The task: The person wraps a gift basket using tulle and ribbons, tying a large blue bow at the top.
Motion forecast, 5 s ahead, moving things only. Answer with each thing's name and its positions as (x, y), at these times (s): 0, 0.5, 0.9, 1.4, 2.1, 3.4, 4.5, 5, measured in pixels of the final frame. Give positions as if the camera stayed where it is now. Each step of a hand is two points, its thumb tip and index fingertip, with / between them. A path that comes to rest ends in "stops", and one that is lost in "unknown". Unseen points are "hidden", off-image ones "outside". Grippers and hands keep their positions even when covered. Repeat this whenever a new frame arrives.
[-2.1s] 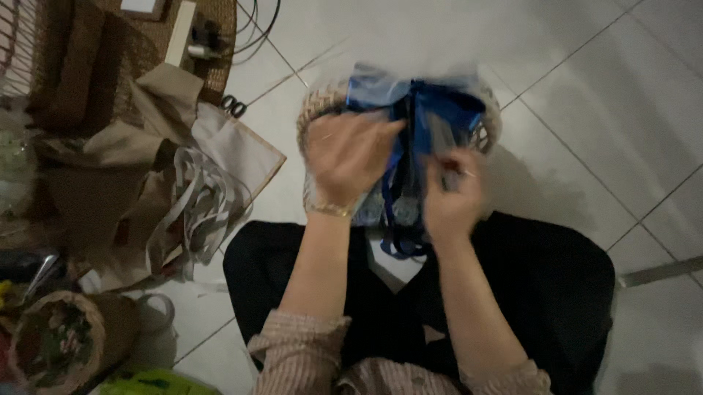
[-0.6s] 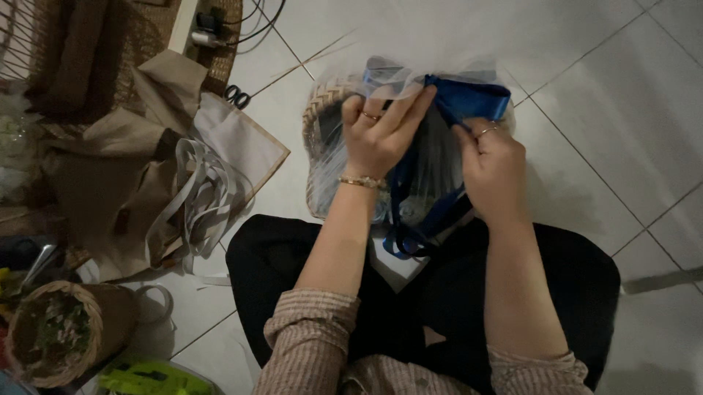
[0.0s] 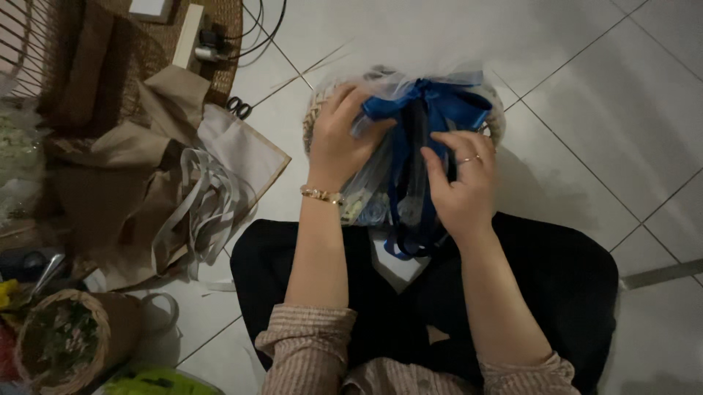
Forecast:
left hand: (393, 116)/(381, 93) (381, 110)/(374, 88) (387, 117)/(375, 107) (355, 125)/(353, 119) (391, 128)/(391, 125) (401, 130)/(379, 122) (393, 122)/(382, 100) (388, 121)/(380, 111)
right hand: (428, 148)/(433, 136) (414, 164)/(418, 154) (432, 154)/(434, 145) (424, 114)/(431, 108) (431, 92)/(413, 85) (496, 105)/(514, 106) (459, 121)/(463, 109) (459, 120)/(462, 109)

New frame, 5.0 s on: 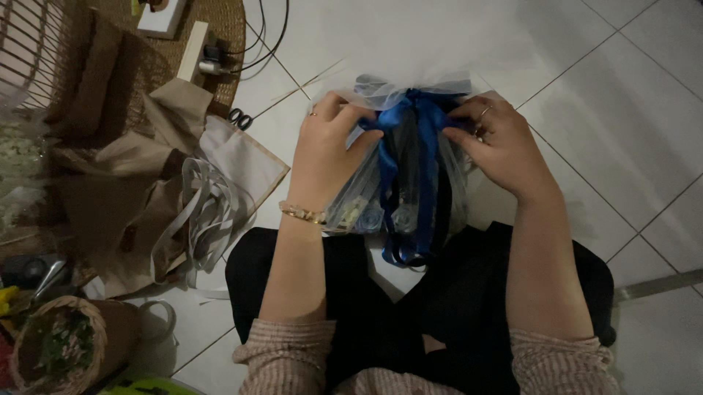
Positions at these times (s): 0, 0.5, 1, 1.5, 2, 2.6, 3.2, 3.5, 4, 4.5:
left hand: (378, 130)/(369, 120) (382, 136)/(372, 131) (375, 130)/(365, 121) (362, 114)/(355, 126) (346, 112)/(353, 117) (333, 116)/(330, 106) (379, 139)/(379, 139) (373, 148)/(375, 147) (382, 151)/(378, 137) (405, 97)/(409, 98)
right hand: (445, 128)/(449, 118) (448, 125)/(452, 121) (458, 128)/(459, 126) (468, 106)/(462, 109) (475, 103)/(469, 103) (522, 102)/(527, 97) (407, 104)/(401, 100) (409, 108)/(402, 102) (505, 153)/(502, 143) (424, 144)/(426, 138)

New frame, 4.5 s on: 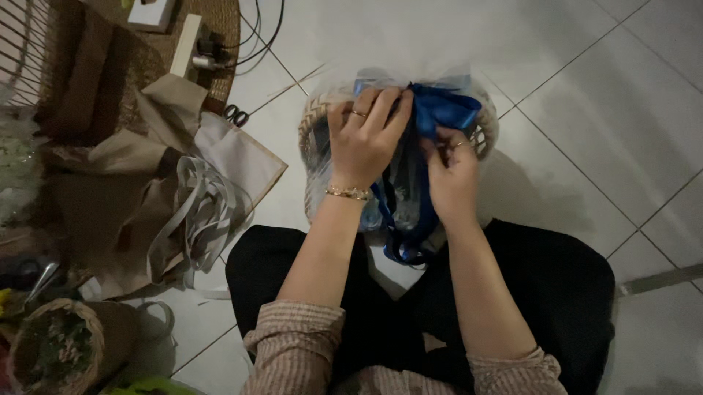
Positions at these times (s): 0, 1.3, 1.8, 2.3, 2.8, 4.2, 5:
left hand: (408, 94)/(412, 95) (361, 112)/(358, 111) (374, 119)/(370, 119) (365, 93)/(359, 68) (360, 88)/(360, 83) (364, 115)/(355, 117) (383, 110)/(366, 144)
right hand: (425, 142)/(427, 135) (462, 122)/(468, 119) (459, 103)/(471, 95) (458, 88)/(463, 85) (458, 90)/(467, 73) (457, 111)/(464, 103) (457, 93)/(478, 77)

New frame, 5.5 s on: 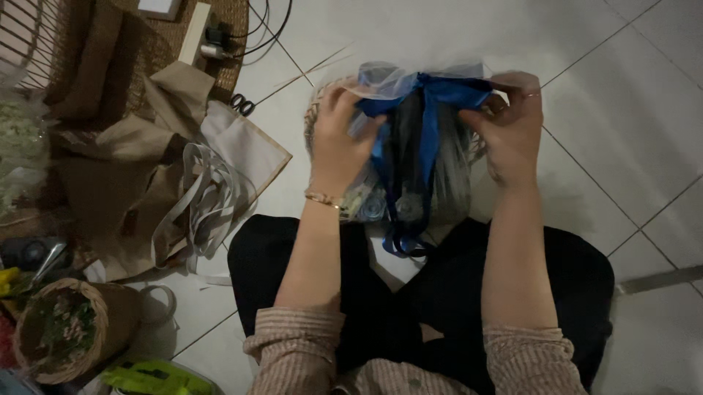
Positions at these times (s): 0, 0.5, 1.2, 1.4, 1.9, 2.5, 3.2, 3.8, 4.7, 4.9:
left hand: (381, 114)/(372, 92) (396, 129)/(370, 118) (389, 139)/(394, 139) (381, 138)/(388, 137) (376, 139)/(378, 142) (396, 106)/(393, 110) (378, 114)/(382, 98) (385, 119)/(376, 116) (414, 85)/(420, 75) (418, 86)/(422, 77)
right hand: (461, 114)/(497, 83) (475, 136)/(501, 124) (424, 84)/(413, 81) (424, 88)/(413, 79) (444, 99)/(458, 81) (465, 94)/(481, 86) (403, 145)/(416, 137) (389, 162)/(399, 152) (456, 108)/(451, 108) (461, 106)/(458, 108)

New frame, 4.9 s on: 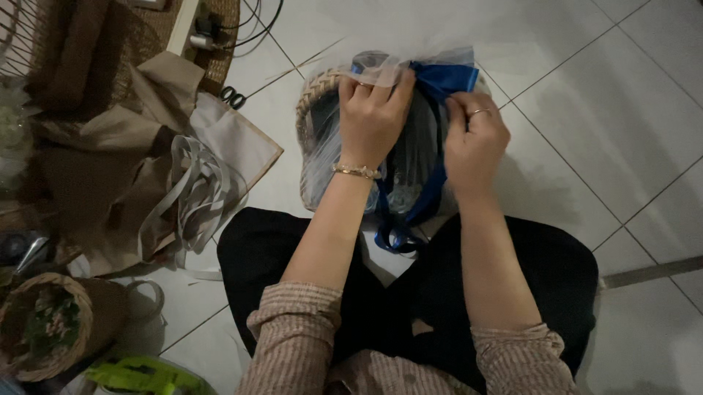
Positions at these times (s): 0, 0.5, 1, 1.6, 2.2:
left hand: (410, 78)/(414, 69) (399, 109)/(382, 82) (377, 108)/(369, 101) (386, 100)/(375, 89) (388, 105)/(377, 100)
right hand: (452, 99)/(449, 101) (457, 121)/(466, 99) (464, 163)/(480, 144) (466, 170)/(477, 150) (438, 170)/(446, 151)

